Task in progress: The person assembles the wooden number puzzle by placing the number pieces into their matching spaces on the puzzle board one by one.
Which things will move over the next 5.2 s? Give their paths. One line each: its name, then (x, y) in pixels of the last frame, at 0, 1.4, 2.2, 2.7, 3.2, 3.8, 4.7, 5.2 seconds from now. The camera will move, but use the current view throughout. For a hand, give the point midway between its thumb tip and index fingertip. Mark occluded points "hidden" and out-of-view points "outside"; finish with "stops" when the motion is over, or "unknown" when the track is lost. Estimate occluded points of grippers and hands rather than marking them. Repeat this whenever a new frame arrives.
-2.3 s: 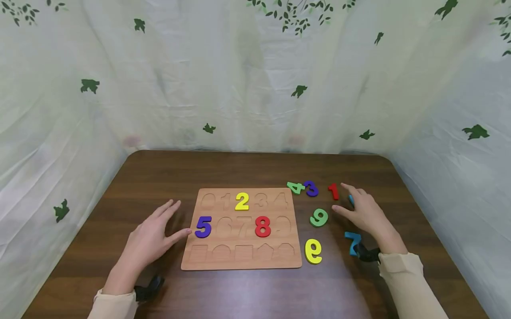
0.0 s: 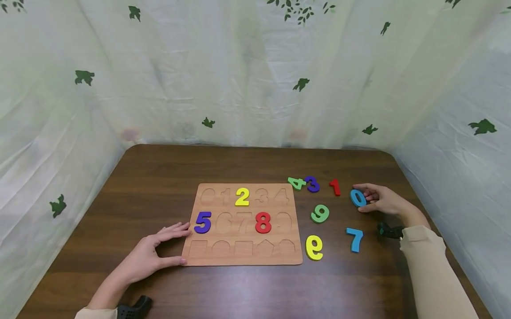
blue number 0 piece: (359, 198) (359, 197) (323, 180) (289, 178) (263, 179) (239, 183) (216, 191) (210, 195)
right hand: (347, 197) (349, 197) (316, 181) (281, 178) (255, 180) (231, 185) (208, 193) (202, 197)

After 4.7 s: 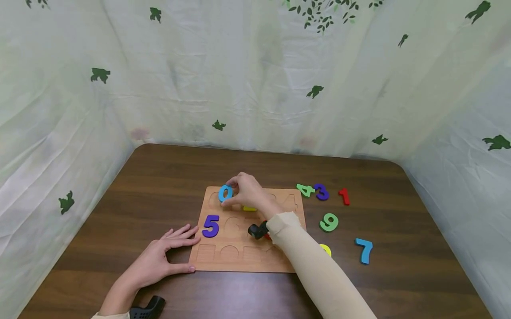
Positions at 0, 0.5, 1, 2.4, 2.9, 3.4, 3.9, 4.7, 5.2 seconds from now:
blue number 0 piece: (226, 194) (220, 198) (216, 200) stops
right hand: (217, 195) (211, 199) (208, 201) (208, 200) (224, 191) (252, 184) (276, 179) (318, 181) (332, 187)

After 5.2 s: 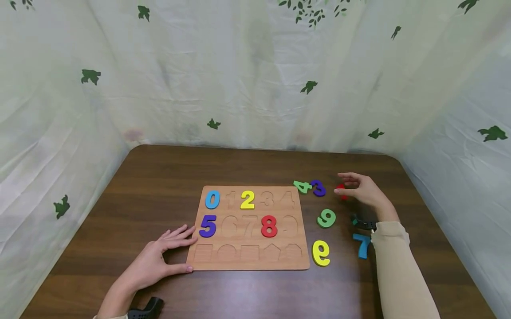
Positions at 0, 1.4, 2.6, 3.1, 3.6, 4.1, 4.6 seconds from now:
red number 1 piece: (343, 191) (343, 191) (342, 192) (341, 191) (339, 186) (334, 176) (312, 170)
right hand: (328, 183) (335, 190) (334, 190) (333, 190) (332, 187) (326, 177) (305, 171)

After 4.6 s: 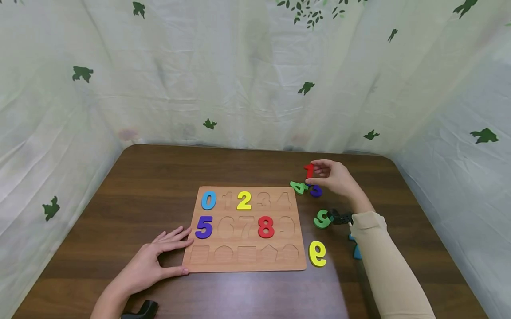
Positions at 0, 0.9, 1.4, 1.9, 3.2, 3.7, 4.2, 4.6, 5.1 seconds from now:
red number 1 piece: (310, 171) (275, 176) (259, 179) (248, 182) (229, 195) (228, 200) stops
right hand: (302, 172) (266, 178) (251, 180) (240, 182) (221, 196) (219, 200) (219, 201) (218, 201) (221, 198)

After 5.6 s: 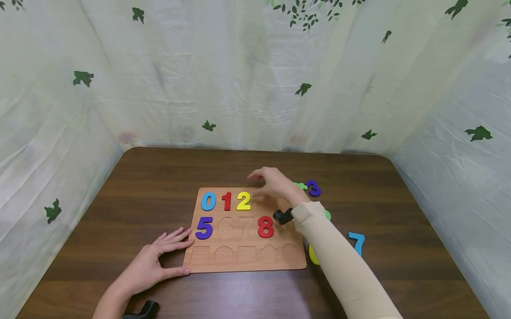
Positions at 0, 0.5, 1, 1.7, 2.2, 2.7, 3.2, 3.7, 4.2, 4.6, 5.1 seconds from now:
right hand: (242, 187) (273, 181) (294, 180) (303, 186) (304, 187) (304, 188) (304, 188) (304, 189) (305, 188) (305, 187) (305, 181)

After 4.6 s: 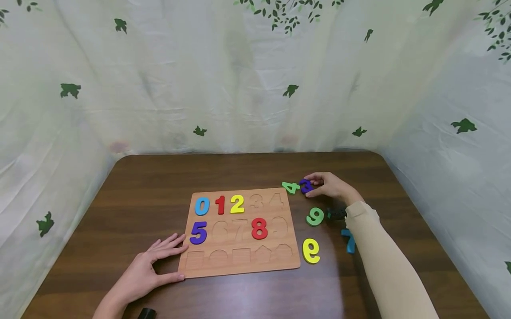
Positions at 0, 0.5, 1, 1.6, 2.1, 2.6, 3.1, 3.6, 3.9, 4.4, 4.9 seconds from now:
purple number 3 piece: (307, 187) (307, 180) (289, 182) (264, 195) (257, 202) stops
right hand: (297, 186) (297, 181) (279, 183) (255, 196) (248, 202) (247, 204) (247, 203) (247, 203) (248, 201) (263, 188) (277, 183)

